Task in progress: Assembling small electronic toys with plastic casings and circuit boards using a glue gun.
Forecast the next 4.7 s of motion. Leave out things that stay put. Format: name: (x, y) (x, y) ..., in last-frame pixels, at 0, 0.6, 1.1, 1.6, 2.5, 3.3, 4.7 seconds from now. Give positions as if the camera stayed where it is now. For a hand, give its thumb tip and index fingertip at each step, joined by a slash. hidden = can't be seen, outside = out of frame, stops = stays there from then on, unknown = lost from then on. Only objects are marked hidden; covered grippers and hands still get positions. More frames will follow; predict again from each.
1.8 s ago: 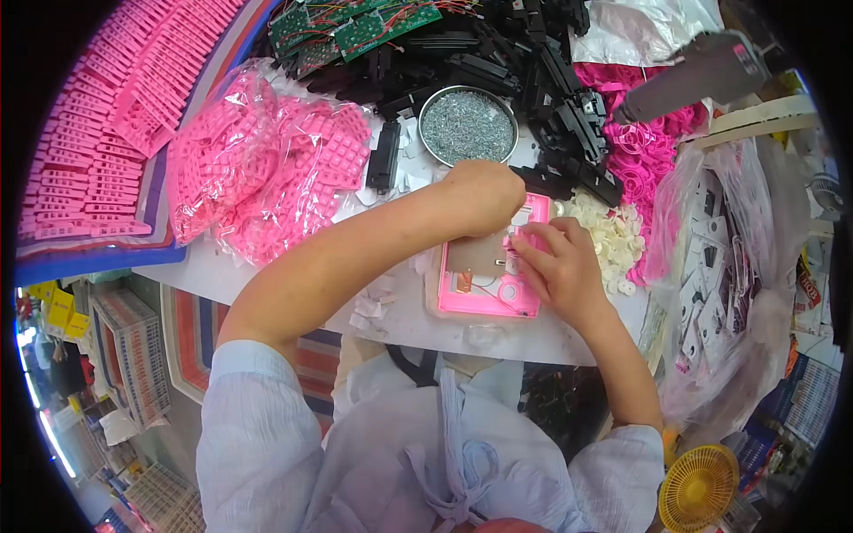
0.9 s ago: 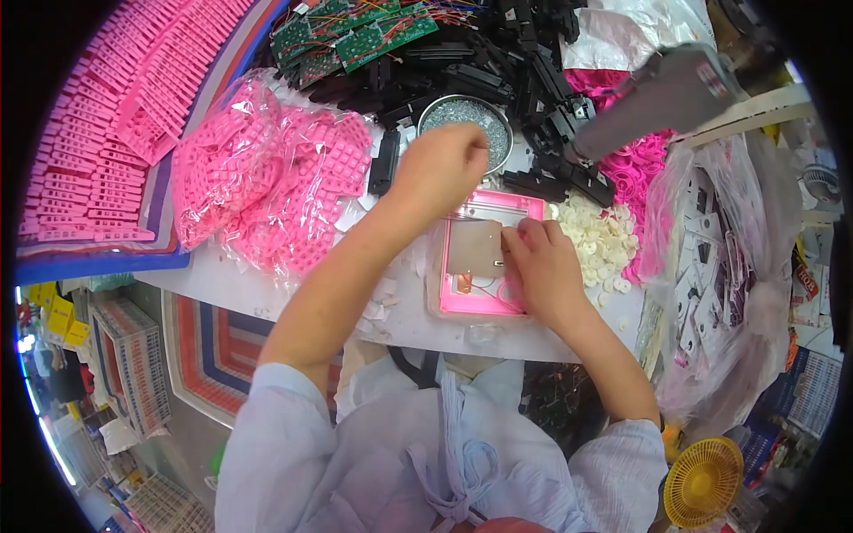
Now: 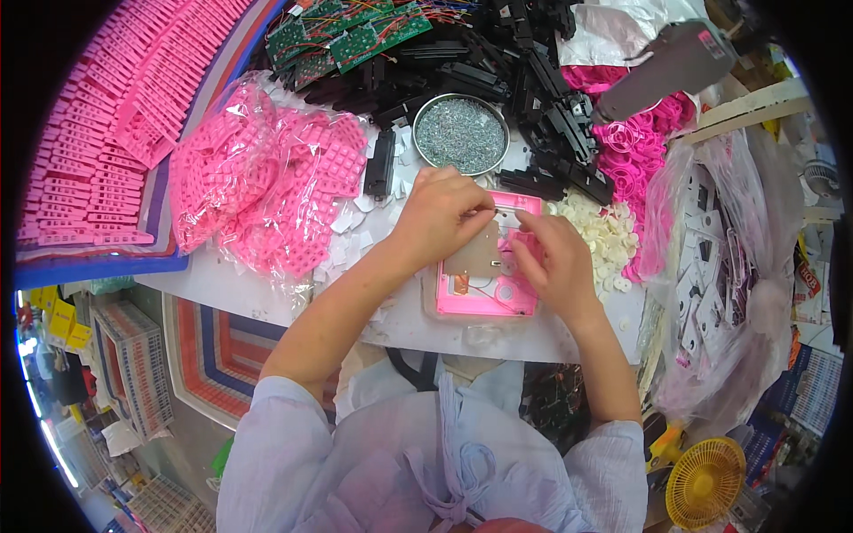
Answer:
black plastic mechanism: (536, 183) (536, 183) (536, 183) (576, 210) (497, 244) stops
left hand: (488, 216)/(484, 208) (489, 233)/(484, 225) (481, 238)/(481, 230) (472, 229)/(472, 222) (478, 233)/(477, 223) (490, 235)/(484, 230) (498, 235)/(489, 228)
right hand: (520, 242)/(521, 219) (509, 230)/(510, 218) (535, 232)/(523, 198) (585, 240)/(594, 208) (514, 262)/(513, 226) (514, 268)/(507, 241) (523, 271)/(515, 239)

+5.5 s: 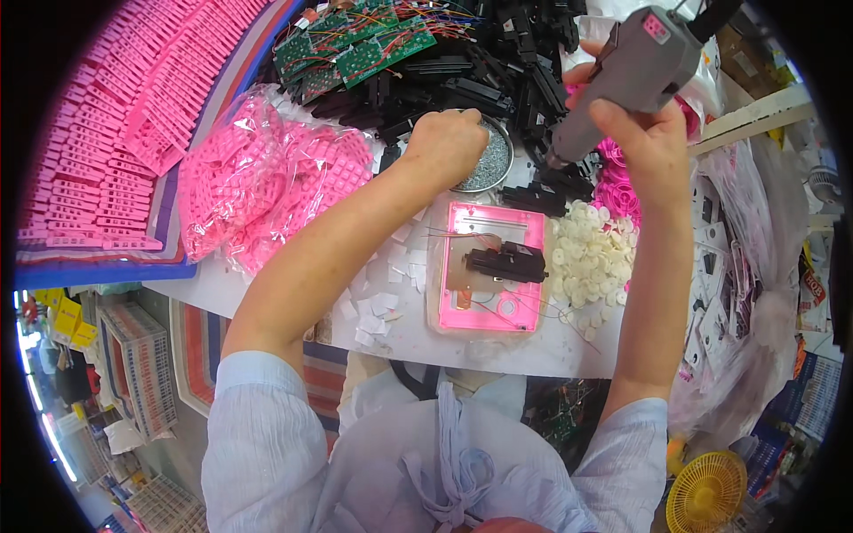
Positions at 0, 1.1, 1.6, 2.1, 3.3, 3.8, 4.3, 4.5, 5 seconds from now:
black plastic mechanism: (507, 263) (507, 263) (507, 261) (503, 257) (504, 256) (503, 221) (498, 221) (500, 220) (517, 221)
gray electric screwdriver: (630, 80) (666, 344) (657, 307) (635, 290) (656, 216) (683, 40) (683, 40) (683, 40) (647, 165)
left hand: (484, 143)/(472, 140) (497, 320)/(500, 309) (491, 285)/(491, 250) (492, 286)/(494, 251) (489, 283)/(499, 249) (479, 265)/(455, 204) (487, 274)/(482, 219) (483, 244)/(480, 216) (467, 157)/(469, 152)
right hand: (598, 103)/(588, 50) (601, 367)/(616, 318) (569, 295)/(596, 261) (535, 265)/(559, 243) (534, 272)/(560, 169) (521, 216)/(524, 221) (517, 245)/(519, 219) (521, 244)/(522, 210) (563, 252)/(567, 118)

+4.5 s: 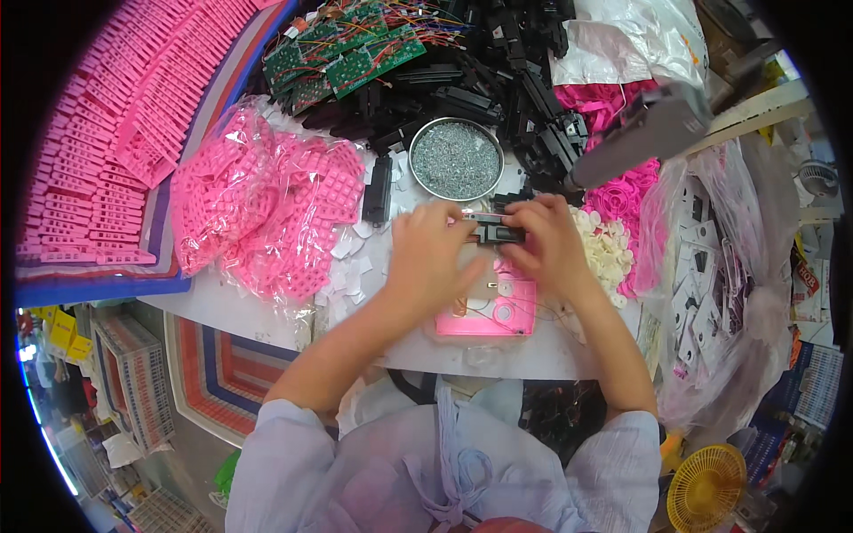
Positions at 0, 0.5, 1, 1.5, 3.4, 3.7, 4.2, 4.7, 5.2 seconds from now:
pink toy casing with circuit board: (488, 274) (488, 274) (488, 274) (488, 274) (250, 417) (282, 361) (265, 366) (247, 370) (247, 370)
black plastic mechanism: (490, 229) (507, 232) (507, 232) (507, 232) hidden hidden hidden hidden hidden
gray electric screwdriver: (644, 135) (637, 170) (660, 213) (659, 268) (678, 76) stops
small pink knob: hidden hidden hidden hidden hidden (622, 202) (636, 216) (520, 283) (508, 285)
left hand: (474, 252)/(470, 224) (454, 165)/(456, 160) (495, 222)/(489, 222) (505, 268)/(504, 261) (239, 403)/(222, 383) (303, 388)/(292, 383) (470, 335)/(468, 325) (474, 317)/(480, 293) (482, 346)/(494, 298)
right hand: (512, 250)/(512, 217) (554, 264)/(555, 128) (575, 209)/(590, 170) (579, 264)/(591, 223) (607, 204)/(622, 195) (613, 212)/(622, 193) (625, 208)/(633, 208) (537, 274)/(535, 262) (515, 282)/(510, 268)

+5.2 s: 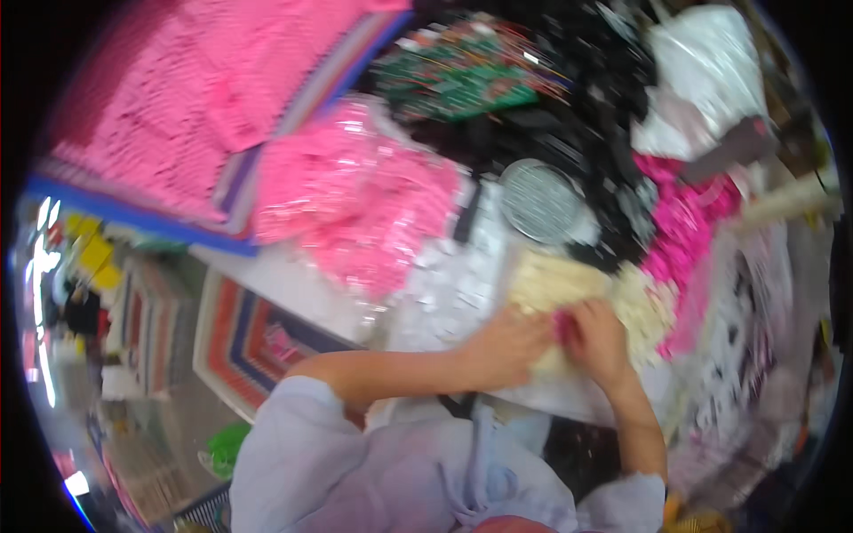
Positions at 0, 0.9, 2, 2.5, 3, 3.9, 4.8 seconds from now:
pink toy front panel: hidden (251, 115) (542, 264) (555, 305) (527, 302) (520, 307) (512, 282)
printed cartoon face card: hidden hidden (702, 306) (520, 304) (506, 298) (499, 306) (498, 292)
left hand: (527, 377)/(549, 335) (234, 117)/(231, 116) (495, 292)/(511, 249) (489, 307)/(493, 300) (492, 291)/(456, 203) (513, 314)/(476, 231) (455, 229)/(478, 239)
right hand: (571, 325)/(570, 311) (655, 356)/(658, 346) (739, 312)/(742, 307) (592, 339)/(644, 299) (555, 323)/(573, 286) (527, 350)/(561, 283) (529, 360)/(527, 327)

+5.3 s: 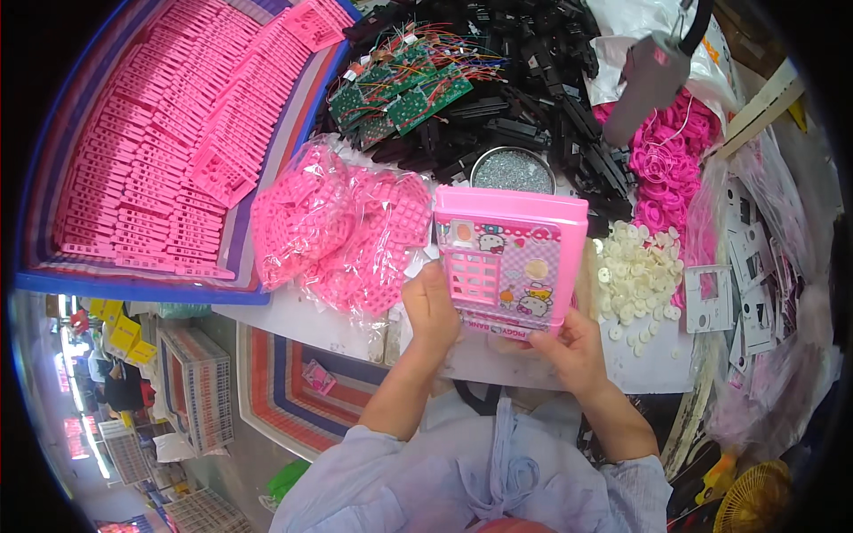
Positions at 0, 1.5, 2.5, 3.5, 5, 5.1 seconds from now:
gray electric screwdriver: (646, 84) (646, 84) (646, 84) (646, 84) (681, 265) (664, 299)
pink toy front panel: (507, 263) (543, 289) stops
printed cartoon face card: (500, 276) (543, 258) stops
small cream plastic disc: hidden (635, 327) (573, 382) (561, 305) stops
left hand: (435, 266)/(460, 265) (513, 357)/(534, 331) (514, 352)/(527, 340) (541, 342)/(543, 320) (560, 309)/(557, 300) (553, 332)/(558, 323)
right hand: (532, 336)/(525, 311) (628, 328)/(634, 319) (572, 395)/(578, 375) (568, 301)/(573, 297) (632, 272)/(631, 210) (625, 336)/(628, 283)

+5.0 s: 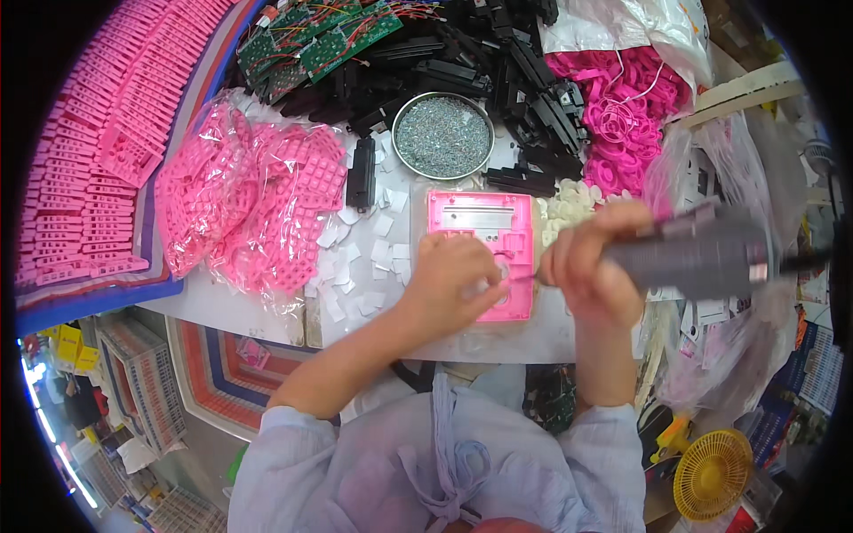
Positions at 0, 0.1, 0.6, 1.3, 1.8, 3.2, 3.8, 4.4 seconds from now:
gray electric screwdriver: (673, 257) (662, 314) (652, 333) (585, 291) (689, 191) (613, 9) stops
pink button keypad: hidden hidden hidden hidden hidden (325, 185) (483, 270) (456, 251)
left hand: (501, 279)/(497, 268) (494, 303)/(499, 295) (494, 309)/(496, 295) (494, 302)/(496, 283) (356, 217)/(351, 196) (334, 196)/(322, 173) (408, 312)/(419, 280) (368, 278)/(378, 263)
right hand: (604, 255)/(603, 175) (593, 336)/(597, 267) (564, 347)/(575, 292) (503, 276)/(521, 267) (605, 204)/(645, 146) (563, 269)/(581, 234) (478, 278)/(473, 265) (463, 280)/(455, 228)

